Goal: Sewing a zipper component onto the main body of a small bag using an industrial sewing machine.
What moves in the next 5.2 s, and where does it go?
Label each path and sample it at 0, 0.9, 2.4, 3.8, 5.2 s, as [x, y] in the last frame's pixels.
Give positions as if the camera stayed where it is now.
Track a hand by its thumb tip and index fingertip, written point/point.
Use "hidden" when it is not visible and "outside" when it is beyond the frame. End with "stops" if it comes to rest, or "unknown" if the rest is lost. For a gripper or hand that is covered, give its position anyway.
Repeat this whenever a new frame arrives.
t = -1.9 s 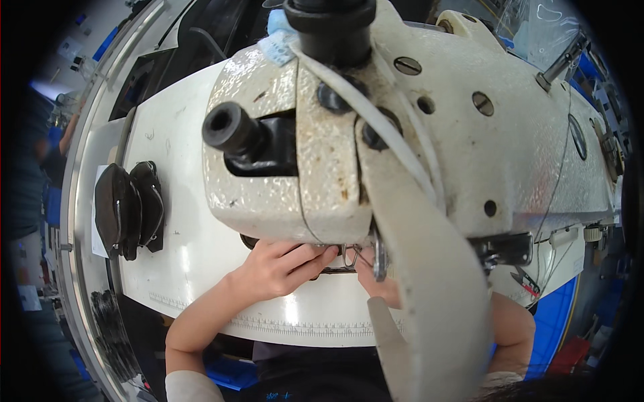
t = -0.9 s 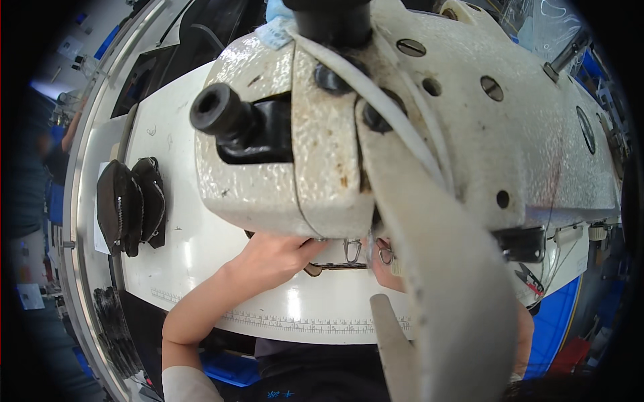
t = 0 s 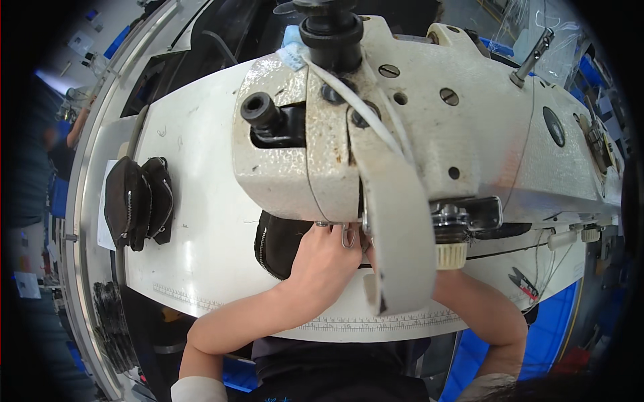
black zippered pouch: [297, 241] [314, 251] [326, 252] [326, 243] hidden
left hand: [342, 251]/[347, 232] [313, 257]/[324, 235] [320, 241]/[330, 228] [316, 247]/[327, 239] [310, 243]/[319, 233]
right hand: [381, 255]/[382, 247] [352, 274]/[341, 253] [366, 270]/[365, 264] [362, 261]/[354, 250] [362, 252]/[367, 252]

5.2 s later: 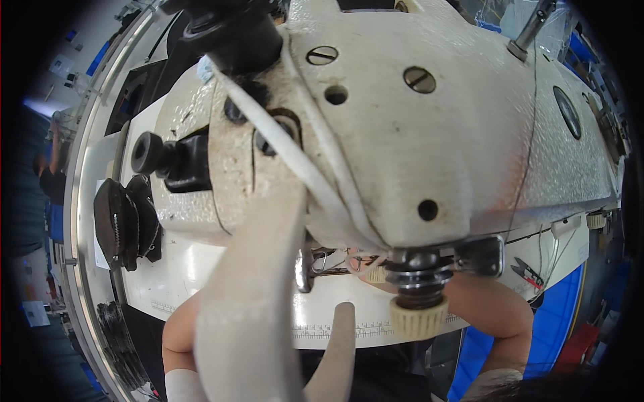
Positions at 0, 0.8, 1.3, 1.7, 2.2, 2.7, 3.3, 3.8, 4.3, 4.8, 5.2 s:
black zippered pouch: hidden hidden hidden hidden hidden hidden hidden hidden hidden [289, 244] [269, 246]
left hand: [294, 252]/[302, 242] [307, 271]/[320, 247] [298, 265]/[311, 247] [305, 253]/[314, 243] [294, 267]/[307, 256] [295, 248]/[301, 236] [315, 231]/[304, 227] [320, 242]/[314, 234] [321, 249]/[315, 242] [297, 259]/[277, 251] [306, 261]/[307, 254]
right hand: [352, 254]/[358, 253] [353, 254]/[353, 253] [360, 284]/[367, 276] [354, 283]/[345, 266] [362, 290]/[363, 277] [350, 267]/[348, 257] [348, 250]/[350, 244] [351, 254]/[350, 248] [351, 253]/[349, 246] [346, 260]/[337, 248] [355, 277]/[348, 267]

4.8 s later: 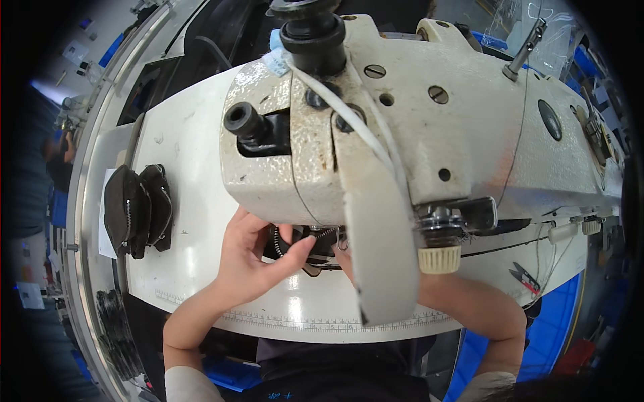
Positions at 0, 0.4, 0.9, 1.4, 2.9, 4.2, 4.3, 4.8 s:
black zippered pouch: [302, 239] [280, 242] hidden hidden hidden hidden hidden hidden
left hand: [310, 251]/[292, 242] [315, 258]/[316, 251] [311, 260]/[314, 248] [318, 258]/[320, 250] [312, 263]/[321, 239] [317, 233]/[313, 225] [322, 233]/[314, 225] [330, 231]/[319, 224]
right hand: [353, 258]/[345, 246] [361, 275]/[355, 265] [353, 273]/[359, 277] [358, 276]/[363, 279] [367, 269]/[370, 261] [369, 265]/[370, 261] [370, 264]/[368, 260] [362, 259]/[369, 252]

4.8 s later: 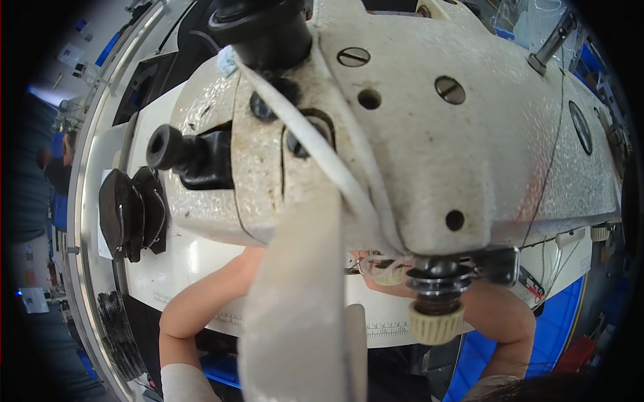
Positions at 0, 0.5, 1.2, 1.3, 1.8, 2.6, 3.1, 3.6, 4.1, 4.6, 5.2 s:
black zippered pouch: hidden hidden hidden [327, 266] [300, 255] [310, 264] [315, 265] [303, 237] [297, 231] [357, 345] [534, 321]
left hand: [324, 234]/[313, 225] [323, 232]/[313, 217] [333, 240]/[324, 230] [334, 244]/[327, 232] [314, 264]/[312, 242] [286, 238]/[292, 219] [306, 254]/[319, 242] [293, 190]/[284, 155] [277, 178]/[270, 141] [253, 304]/[250, 253] [253, 287]/[255, 288]
right hand: [360, 260]/[367, 253] [363, 259]/[370, 256] [363, 254]/[364, 246] [371, 250]/[370, 244] [366, 251]/[373, 250] [360, 286]/[345, 269] [362, 286]/[351, 270] [359, 270]/[357, 262] [338, 288]/[364, 290] [374, 351]/[390, 316] [514, 348]/[521, 341]

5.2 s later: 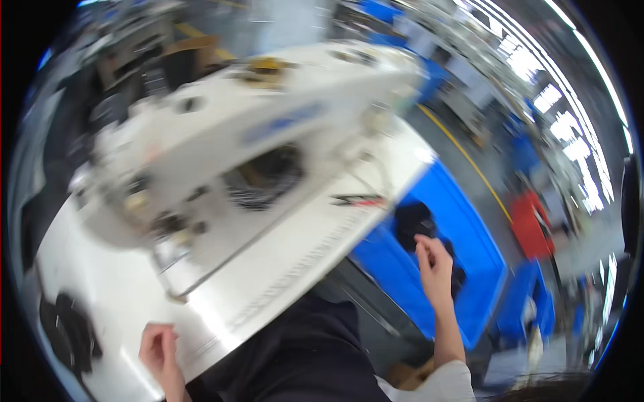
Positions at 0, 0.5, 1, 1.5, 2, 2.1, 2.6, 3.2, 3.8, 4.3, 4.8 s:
black zippered pouch body: [60, 335] [58, 336] hidden [229, 340] [235, 361] [238, 363] [232, 360] [197, 340] [190, 340] [177, 325] [172, 321]
left hand: [166, 330]/[168, 329] [71, 354]/[62, 348] unknown
right hand: [418, 253]/[420, 243] [233, 314]/[219, 311] [231, 312]/[209, 304] [240, 331]/[231, 317] [237, 353]/[238, 352] [241, 359]/[241, 357] [227, 349]/[228, 347] [205, 310]/[196, 307] [198, 301]/[191, 306] [188, 296]/[191, 299] [196, 326]/[199, 326]

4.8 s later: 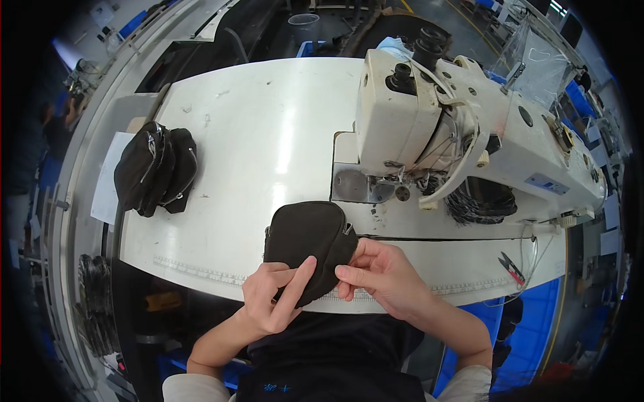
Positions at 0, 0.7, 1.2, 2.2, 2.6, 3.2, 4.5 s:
black zippered pouch body: [308, 247] [318, 254] [304, 245] [300, 237] [301, 237] [241, 216] [307, 229]
plaid fabric panel: [484, 196] [484, 196] [484, 196] [484, 196] [487, 198] [345, 242] hidden
left hand: [293, 297]/[308, 259] [259, 276]/[276, 258] [313, 288]/[337, 271] [317, 277]/[331, 256] [314, 277]/[331, 254] [251, 244]/[259, 222] [326, 261]/[344, 230]
right hand: [339, 271]/[337, 271] [357, 263]/[349, 266] [343, 228]/[343, 244] [484, 208]/[479, 196] [479, 212]/[479, 200] [363, 294]/[362, 258] [363, 279]/[367, 271]

